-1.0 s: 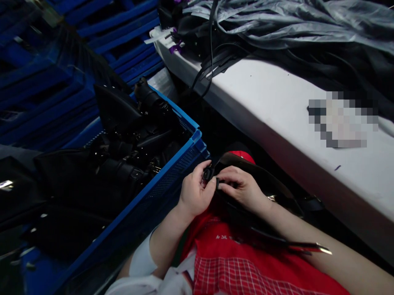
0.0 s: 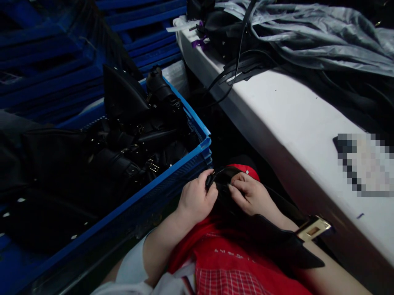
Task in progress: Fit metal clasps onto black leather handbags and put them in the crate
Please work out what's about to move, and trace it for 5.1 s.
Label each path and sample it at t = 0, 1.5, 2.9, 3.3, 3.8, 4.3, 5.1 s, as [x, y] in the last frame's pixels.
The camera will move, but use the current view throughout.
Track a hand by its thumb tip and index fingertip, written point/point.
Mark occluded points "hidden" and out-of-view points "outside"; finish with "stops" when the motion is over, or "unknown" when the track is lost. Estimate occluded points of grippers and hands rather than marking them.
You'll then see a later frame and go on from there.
black leather handbag: [262, 220] [278, 229] [262, 203] [246, 208] [245, 208] [248, 201] [252, 187]
left hand: [212, 183]/[213, 171] [225, 193]/[226, 181] [213, 211]/[220, 204] [234, 208]/[231, 195] [238, 194]/[232, 195] [219, 221]/[207, 218] [223, 218]/[224, 214]
right hand: [230, 186]/[234, 197] [234, 202]/[230, 199] [285, 245]/[271, 231] [249, 229]/[253, 243] [248, 228]/[252, 245] [259, 217]/[250, 217] [256, 208]/[253, 209]

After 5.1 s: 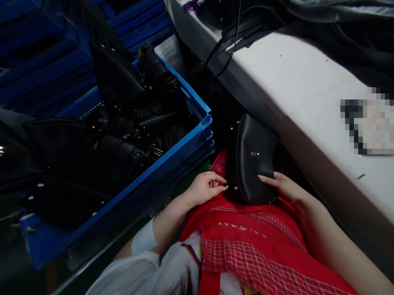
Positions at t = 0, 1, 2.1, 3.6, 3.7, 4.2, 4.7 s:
left hand: [227, 188]/[227, 185] [228, 189]/[227, 185] [229, 187]/[228, 186] [215, 181]/[215, 182] [215, 180]/[215, 181] [229, 178]/[221, 183] [239, 188]/[237, 185]

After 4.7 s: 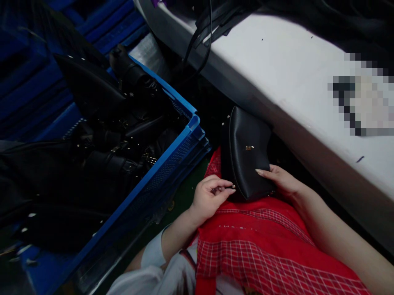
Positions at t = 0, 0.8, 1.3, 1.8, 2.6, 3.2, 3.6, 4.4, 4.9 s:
black leather handbag: [247, 155] [247, 158] [250, 165] [255, 171] [247, 163] stops
left hand: [235, 190]/[232, 186] [215, 176]/[212, 177] [237, 179]/[240, 179] [209, 148]/[214, 149] [217, 132]/[216, 133] [208, 134]/[207, 139] [206, 137]/[203, 137] [211, 136]/[210, 139] [209, 138]/[209, 144]
right hand: [256, 172]/[254, 173] [261, 163]/[256, 158] [226, 147]/[247, 126] [249, 161]/[240, 145] [238, 155]/[233, 141] unknown

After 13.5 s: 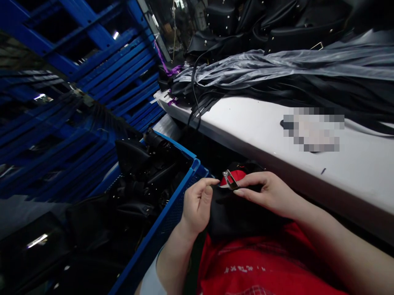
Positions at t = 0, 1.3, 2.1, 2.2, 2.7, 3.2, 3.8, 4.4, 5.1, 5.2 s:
black leather handbag: [243, 211] [247, 206] [248, 208] [249, 207] [236, 217] [247, 226] [266, 227] [262, 222] [263, 222] [260, 218]
right hand: [236, 193]/[231, 192] [244, 247]/[239, 243] [241, 239]/[242, 243] [241, 239]/[242, 243] outside unknown

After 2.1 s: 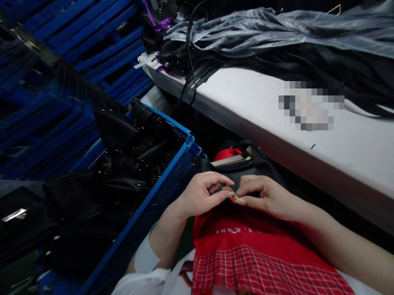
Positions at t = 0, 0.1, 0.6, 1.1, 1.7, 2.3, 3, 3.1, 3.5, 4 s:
black leather handbag: [243, 176] [244, 176] [232, 183] [239, 193] [256, 194] [253, 189] [253, 190] [252, 186] [250, 183] [252, 186]
left hand: [232, 193]/[233, 186] [233, 192]/[233, 191] [187, 159]/[185, 175] [206, 195]/[188, 195] [216, 190]/[205, 187] [214, 181]/[203, 182] [215, 182]/[205, 183] [212, 180]/[203, 181] stops
right hand: [235, 202]/[235, 206] [235, 202]/[235, 206] [275, 271]/[265, 276] unknown

